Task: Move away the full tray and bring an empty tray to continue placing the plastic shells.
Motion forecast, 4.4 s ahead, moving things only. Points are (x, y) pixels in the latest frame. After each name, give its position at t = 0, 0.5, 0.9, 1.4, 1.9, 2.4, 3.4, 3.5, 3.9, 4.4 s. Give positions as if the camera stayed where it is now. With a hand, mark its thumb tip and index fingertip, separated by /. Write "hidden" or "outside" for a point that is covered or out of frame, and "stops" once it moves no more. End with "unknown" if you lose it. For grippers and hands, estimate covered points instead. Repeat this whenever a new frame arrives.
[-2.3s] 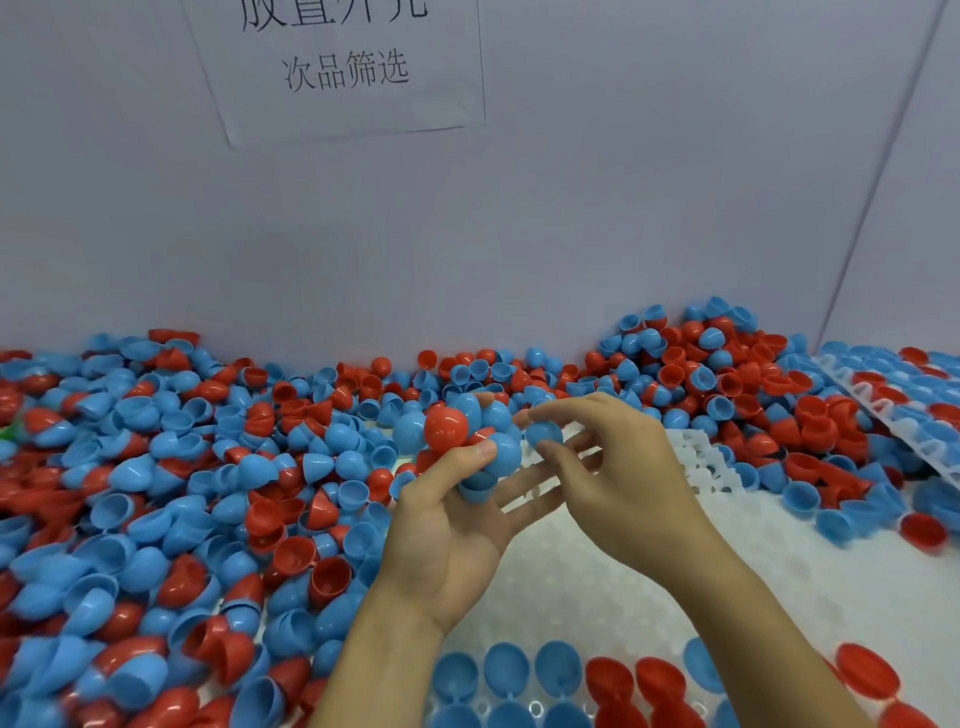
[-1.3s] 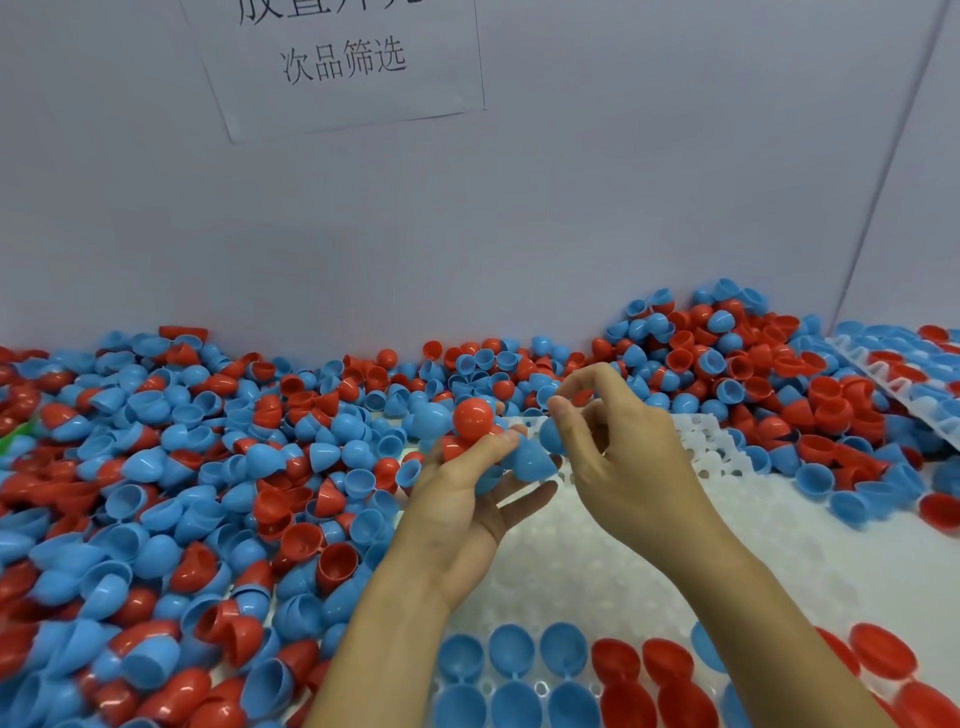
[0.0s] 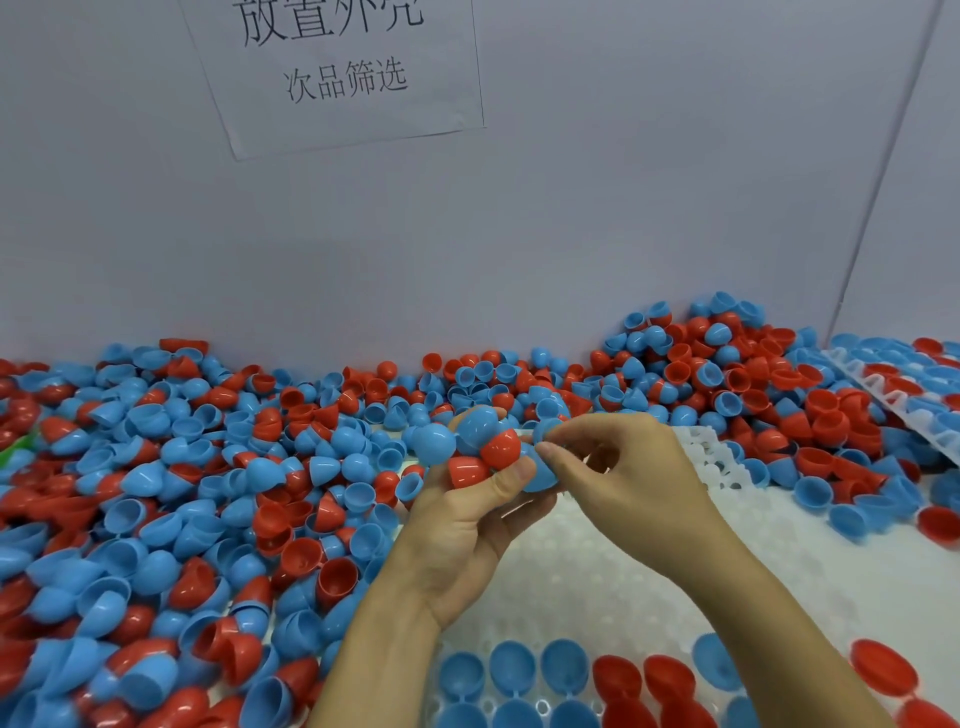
blue hinged plastic shell: (542, 458) (541, 461) (472, 577) (456, 604) (465, 603) stops
red hinged plastic shell: (486, 458) (477, 462) (384, 448) (406, 447) (481, 452) (496, 456) (509, 445) (511, 446) (537, 457) (504, 600)
left hand: (532, 466)/(541, 436) (516, 467)/(516, 441) (427, 433)/(418, 421) (446, 438)/(438, 422) (488, 450)/(510, 435) (494, 452)/(504, 439) (482, 453)/(481, 427) (490, 458)/(475, 419) (491, 447)/(472, 418) (467, 439)/(461, 417)
right hand: (535, 441)/(530, 441) (542, 457)/(537, 443) (471, 553)/(472, 553) (453, 584)/(468, 584) (470, 468)/(466, 436) (499, 458)/(491, 458) (520, 454)/(505, 457) (505, 445)/(512, 463) (520, 450)/(520, 450) (504, 587)/(518, 577)

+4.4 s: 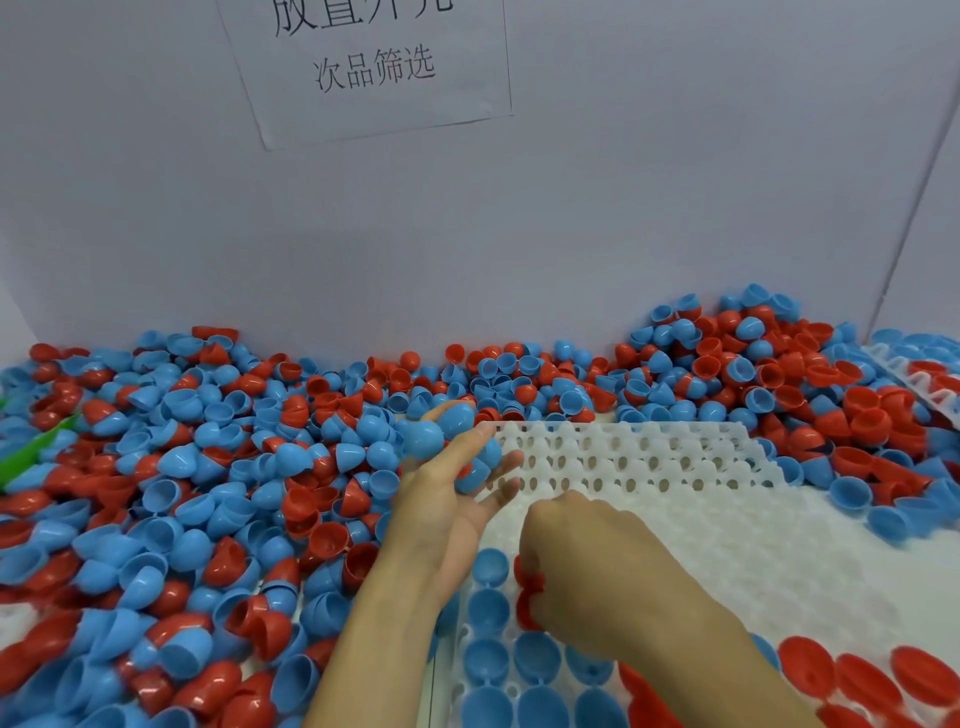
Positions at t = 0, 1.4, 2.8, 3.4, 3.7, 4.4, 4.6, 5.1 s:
red hinged plastic shell: hidden (530, 435) (574, 572) (580, 590) stops
blue hinged plastic shell: hidden (482, 468) (483, 471) (496, 469) (519, 471) (556, 493) (549, 482) (529, 478)
left hand: (493, 429)/(486, 407) (482, 420)/(496, 412) (497, 427)/(488, 413) (469, 409)/(502, 419) (487, 406)/(536, 419) (523, 426)/(536, 431) (536, 430)/(545, 428) (530, 436)/(527, 424)
right hand: (528, 577)/(542, 568) (543, 421)/(552, 420) (566, 556)/(558, 549) (564, 581)/(558, 561) (527, 457)/(529, 425) (559, 459)/(557, 451) (564, 452)/(570, 443) (531, 473)/(523, 458)

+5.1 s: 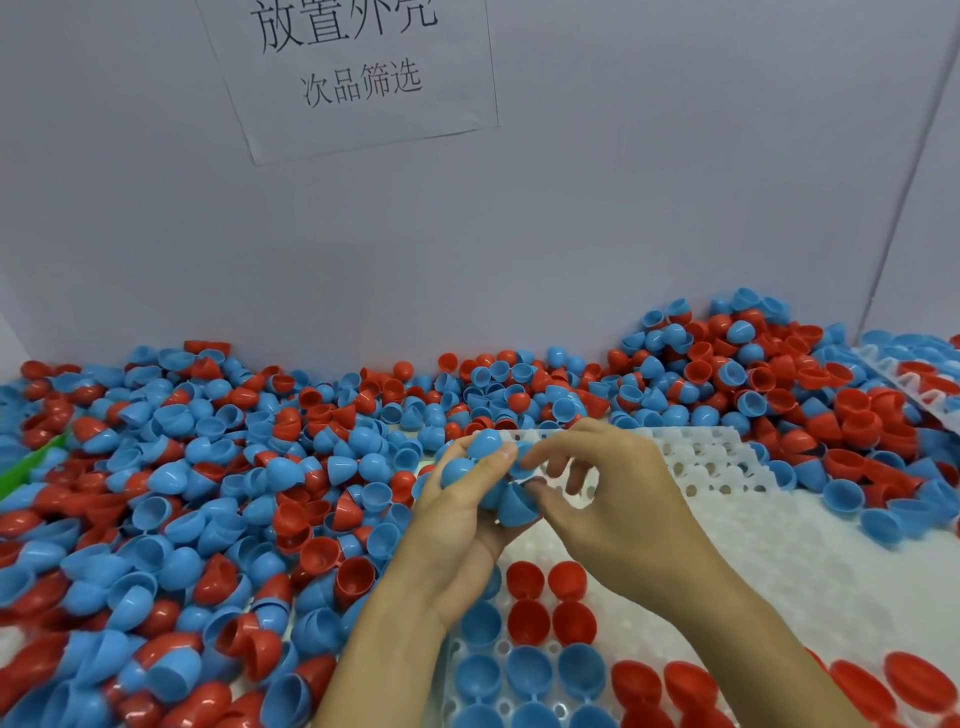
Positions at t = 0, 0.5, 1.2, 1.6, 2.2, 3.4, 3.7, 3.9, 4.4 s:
blue hinged plastic shell: (519, 489) (546, 498) (615, 608) stops
blue hinged plastic shell: hidden hidden hidden hidden (554, 430) (658, 556) (664, 608) stops
blue hinged plastic shell: hidden hidden (487, 482) (496, 480) (531, 492) (501, 477) (506, 476) (506, 470) (523, 473)
left hand: (520, 446)/(518, 433) (510, 440)/(503, 426) (498, 441)/(511, 444) (473, 419)/(524, 451) (542, 432)/(569, 443) (490, 431)/(535, 439) (492, 441)/(530, 427) (495, 442)/(506, 403) (555, 456)/(527, 431)
right hand: (521, 483)/(512, 468) (542, 487)/(537, 469) (613, 601)/(601, 572) (529, 486)/(529, 447) (553, 441)/(535, 459) (636, 556)/(646, 544) (666, 614)/(654, 598) (664, 614)/(652, 595) (518, 522)/(519, 426)

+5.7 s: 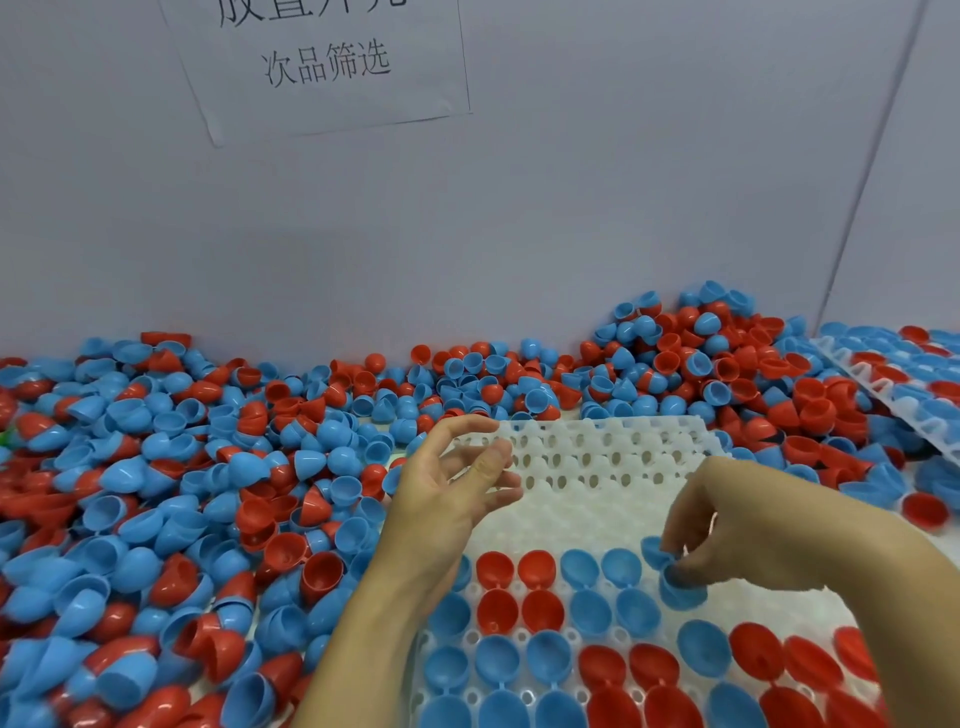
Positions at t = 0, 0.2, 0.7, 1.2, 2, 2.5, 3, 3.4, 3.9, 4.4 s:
blue hinged plastic shell: (672, 573) (674, 590) stops
left hand: (510, 445)/(505, 427) (511, 442)/(506, 429) (403, 425)/(435, 415) (353, 509)/(351, 432) (321, 420)/(312, 405) (318, 446)/(315, 376) (414, 521)/(427, 495) (378, 503)/(427, 430) (380, 446)/(391, 414) (369, 396)/(363, 380)
right hand: (654, 575)/(661, 560) (658, 606)/(656, 584) (642, 502)/(633, 517) (614, 473)/(600, 486) (607, 471)/(595, 484) (603, 473)/(588, 483) (599, 477)/(582, 486) (599, 476)/(582, 483) (602, 477)/(582, 481) (592, 473)/(575, 478)

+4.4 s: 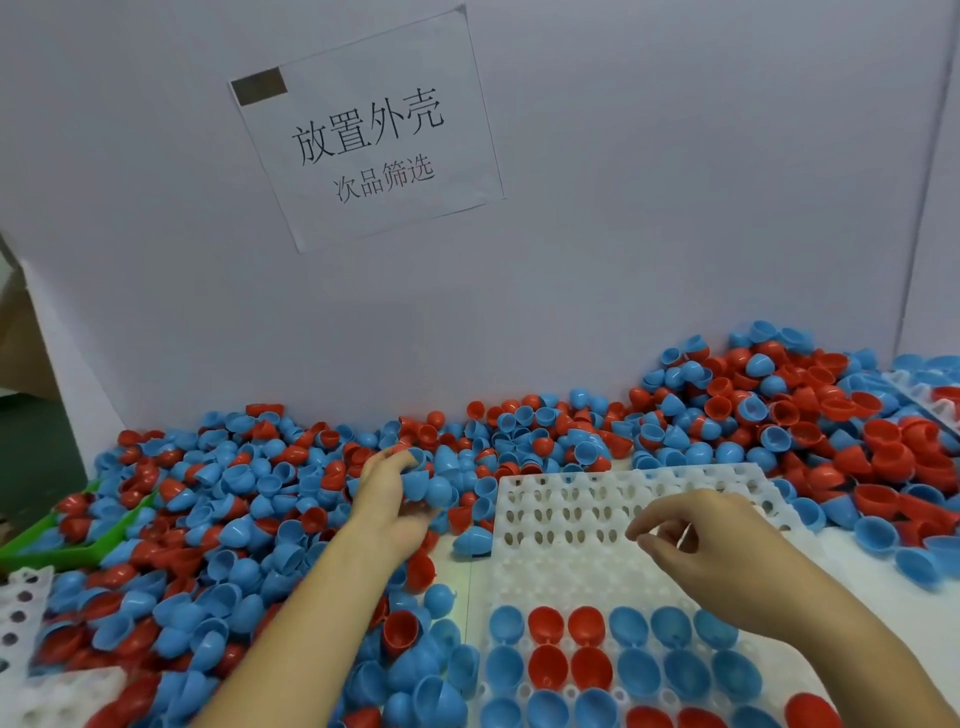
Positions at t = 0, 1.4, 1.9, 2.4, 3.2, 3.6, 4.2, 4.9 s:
blue hinged plastic shell: hidden (540, 509) (535, 516) (687, 531) (758, 651) stops
blue hinged plastic shell: (420, 485) (489, 515) (495, 515) (508, 510) (514, 513) (513, 513) (539, 517) (571, 543)
red hinged plastic shell: hidden (514, 503) (519, 496) (529, 491) (535, 494) (535, 493) (560, 501) hidden
red hinged plastic shell: hidden hidden hidden (485, 472) (490, 474) (489, 473) (516, 479) (536, 484)
left hand: (427, 459)/(422, 444) (512, 491)/(511, 487) (516, 486)/(505, 488) (517, 473)/(503, 457) (523, 477)/(511, 461) (522, 476)/(510, 452) (550, 482)/(540, 464) (580, 476)/(552, 457)
right hand: (634, 531)/(617, 535) (587, 523)/(545, 516) (546, 502)/(551, 510) (697, 527)/(695, 495) (793, 645)/(745, 629) (778, 644)/(745, 615) (691, 538)/(673, 528) (596, 544)/(561, 525)

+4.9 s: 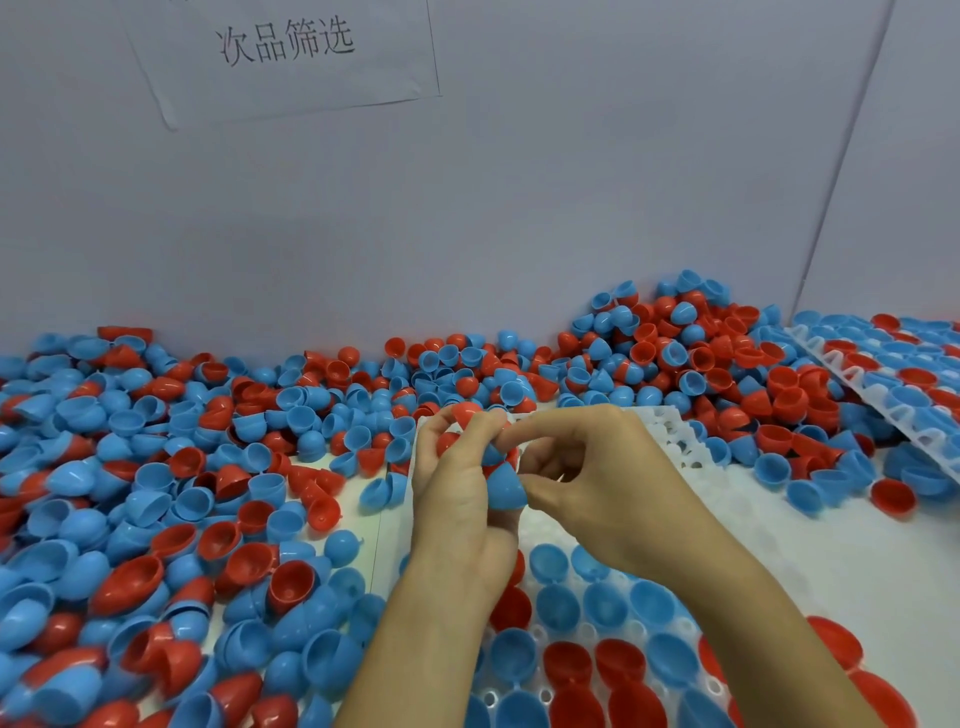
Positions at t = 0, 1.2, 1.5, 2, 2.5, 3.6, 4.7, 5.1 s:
blue hinged plastic shell: (501, 473) (735, 581) (735, 581) (734, 581) hidden (735, 575) stops
red hinged plastic shell: hidden (486, 452) (484, 452) (487, 450) (512, 454) (491, 473) (764, 525) (779, 576)
red hinged plastic shell: (461, 417) (465, 449) (463, 448) (463, 447) hidden (478, 440) (486, 427) (487, 427)
left hand: (510, 407)/(480, 389) (478, 398)/(475, 402) (474, 396)/(471, 401) (474, 396)/(477, 402) (507, 394)/(515, 400) (468, 406)/(484, 411) (480, 393)/(488, 405) (477, 392)/(488, 403)
right hand: (523, 480)/(487, 459) (731, 585)/(707, 571) (723, 583)/(705, 570) (722, 584)/(702, 568) (516, 423)/(502, 442) (521, 471)/(463, 458) (769, 528)/(739, 493) (788, 570)/(747, 562)

